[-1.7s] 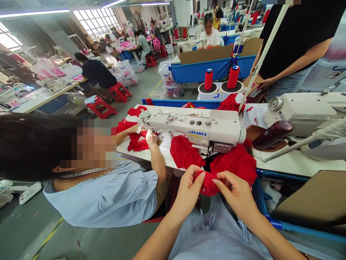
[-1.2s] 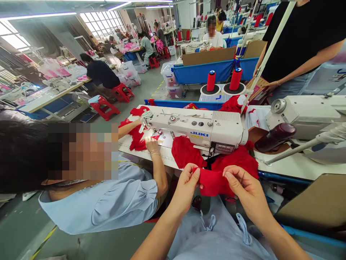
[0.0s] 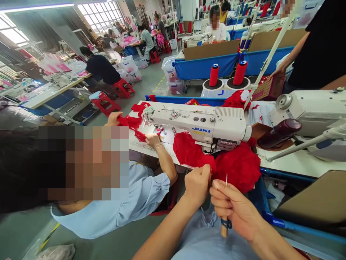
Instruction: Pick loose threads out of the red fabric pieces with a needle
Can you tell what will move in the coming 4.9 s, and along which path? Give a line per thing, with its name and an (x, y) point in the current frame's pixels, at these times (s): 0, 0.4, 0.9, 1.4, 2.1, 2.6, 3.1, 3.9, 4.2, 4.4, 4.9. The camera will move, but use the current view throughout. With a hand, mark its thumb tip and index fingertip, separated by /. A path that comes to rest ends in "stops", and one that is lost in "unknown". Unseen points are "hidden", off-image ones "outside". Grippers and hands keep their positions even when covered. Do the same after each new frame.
red fabric piece: (211, 173) (210, 178) (215, 184) (216, 177) (220, 179) (221, 176) (218, 179) (216, 181) (215, 182) (213, 180) (215, 182)
needle tool with wooden handle: (225, 209) (248, 179) (237, 181) hidden hidden hidden hidden hidden hidden hidden (244, 182)
left hand: (205, 169)/(207, 172) (208, 168)/(208, 174) (215, 174)/(216, 179) (210, 168)/(208, 173) (203, 163)/(202, 171) (210, 169)/(205, 167) (216, 173)/(215, 174) (220, 178)/(214, 177) (220, 178)/(214, 175) (219, 178)/(213, 176) (207, 175)/(202, 172)
right hand: (210, 189)/(219, 200) (226, 173)/(223, 175) (221, 173)/(216, 174) (227, 170)/(226, 175) (233, 169)/(232, 179) (238, 168)/(235, 171) (227, 167)/(222, 168) (226, 167)/(222, 172) (220, 174)/(218, 176) (220, 174)/(220, 178) (228, 179)/(228, 182)

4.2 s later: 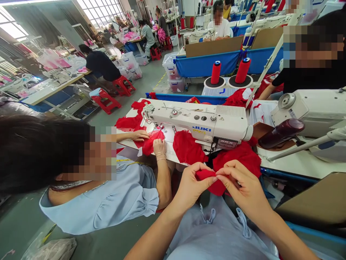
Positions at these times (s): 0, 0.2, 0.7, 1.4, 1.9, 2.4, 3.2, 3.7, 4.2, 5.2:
red fabric piece: (215, 183) (212, 180) (214, 183) (220, 184) (213, 181) (212, 181) (207, 184) (215, 186) (217, 179) (216, 195)
left hand: (220, 178)/(213, 175) (219, 179)/(212, 177) (206, 175)/(201, 171) (214, 170)/(213, 178) (204, 164)/(201, 168) (202, 166)/(198, 167) (195, 167)/(194, 163) (210, 175)/(211, 170) (207, 172)/(206, 179) (223, 186)/(214, 186)
right hand: (219, 174)/(217, 176) (219, 175)/(219, 179) (227, 180)/(227, 182) (231, 176)/(232, 180) (228, 180)/(228, 184) (230, 177)/(230, 179) (223, 177)/(218, 174) (221, 178)/(216, 182) (225, 176)/(220, 174) (223, 179)/(223, 183)

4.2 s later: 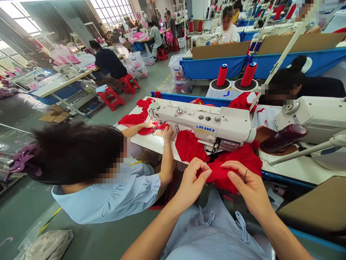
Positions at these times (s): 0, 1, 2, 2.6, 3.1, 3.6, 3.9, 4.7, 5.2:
red fabric piece: (219, 176) (218, 190) (214, 189) (214, 190) (214, 189) (212, 192) (213, 192) (214, 189) (217, 188)
left hand: (210, 169)/(209, 175) (224, 181)/(216, 181) (222, 170)/(218, 173) (223, 168)/(218, 172) (222, 170)/(219, 175) (223, 170)/(218, 174) (224, 171)/(219, 176) (223, 169)/(222, 177) (226, 177)/(225, 178)
right hand: (227, 172)/(222, 171) (225, 175)/(224, 180) (248, 175)/(237, 162) (241, 183)/(223, 170) (237, 186)/(221, 169) (235, 183)/(217, 170) (237, 184)/(220, 171) (238, 183)/(222, 169) (235, 175)/(230, 163)

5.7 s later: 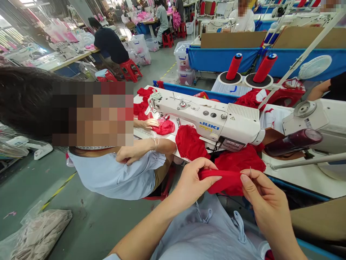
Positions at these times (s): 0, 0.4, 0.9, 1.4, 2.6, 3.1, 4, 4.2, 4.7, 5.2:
red fabric piece: (224, 183) (218, 189) (217, 190) (216, 194) (215, 196) (211, 198) (209, 197) (208, 198) (216, 186) (212, 200)
needle tool with wooden handle: (252, 178) (249, 176) (246, 173) hidden hidden hidden hidden hidden (238, 181) (237, 182)
left hand: (221, 176)/(218, 174) (226, 176)/(226, 176) (224, 172)/(220, 176) (227, 174)/(223, 179) (227, 179)/(228, 188) (223, 179)/(221, 188) (220, 180)/(221, 189) (220, 181)/(219, 188) (223, 180)/(218, 180) (224, 179)/(218, 183)
right hand: (241, 177)/(239, 178) (240, 175)/(236, 179) (237, 173)/(234, 178) (244, 190)/(229, 173) (236, 191)/(223, 177) (228, 189)/(221, 177) (225, 191)/(218, 177) (225, 188)/(218, 179) (227, 181)/(225, 188) (228, 181)/(224, 185)

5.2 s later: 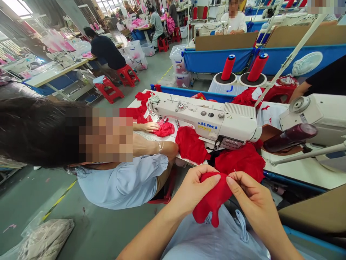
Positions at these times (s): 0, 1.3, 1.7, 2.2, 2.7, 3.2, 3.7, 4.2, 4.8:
red fabric piece: (214, 197) (210, 196) (209, 196) (209, 194) (208, 196) (208, 197) (207, 199) stops
left hand: (224, 176)/(219, 180) (224, 173)/(216, 180) (220, 173)/(214, 180) (222, 172)/(216, 180) (219, 173)/(213, 180) (218, 174)/(214, 182) (220, 176)/(215, 185) (218, 175)/(213, 183) (217, 173)/(212, 179)
right hand: (228, 178)/(225, 182) (230, 185)/(218, 171) (231, 188)/(218, 171) (227, 185)/(217, 171) (223, 182)/(216, 171) (229, 187)/(215, 174) (224, 187)/(214, 176) (223, 186)/(213, 176) (223, 182)/(216, 172)

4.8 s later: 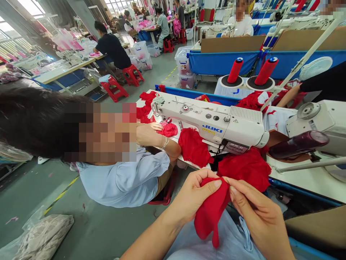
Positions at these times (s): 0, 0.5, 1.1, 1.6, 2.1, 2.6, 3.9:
red fabric piece: (211, 207) (212, 204) (214, 199) stops
left hand: (224, 180)/(217, 186) (226, 179)/(220, 188) (228, 180)/(226, 185) (222, 173)/(220, 178) (222, 174)/(222, 180) (221, 175)/(224, 184) (221, 173)/(221, 180)
right hand: (230, 190)/(222, 178) (238, 195)/(225, 177) (231, 183)/(225, 173) (240, 178)/(232, 169) (240, 190)/(224, 176) (240, 190)/(224, 175) (227, 185)/(221, 175)

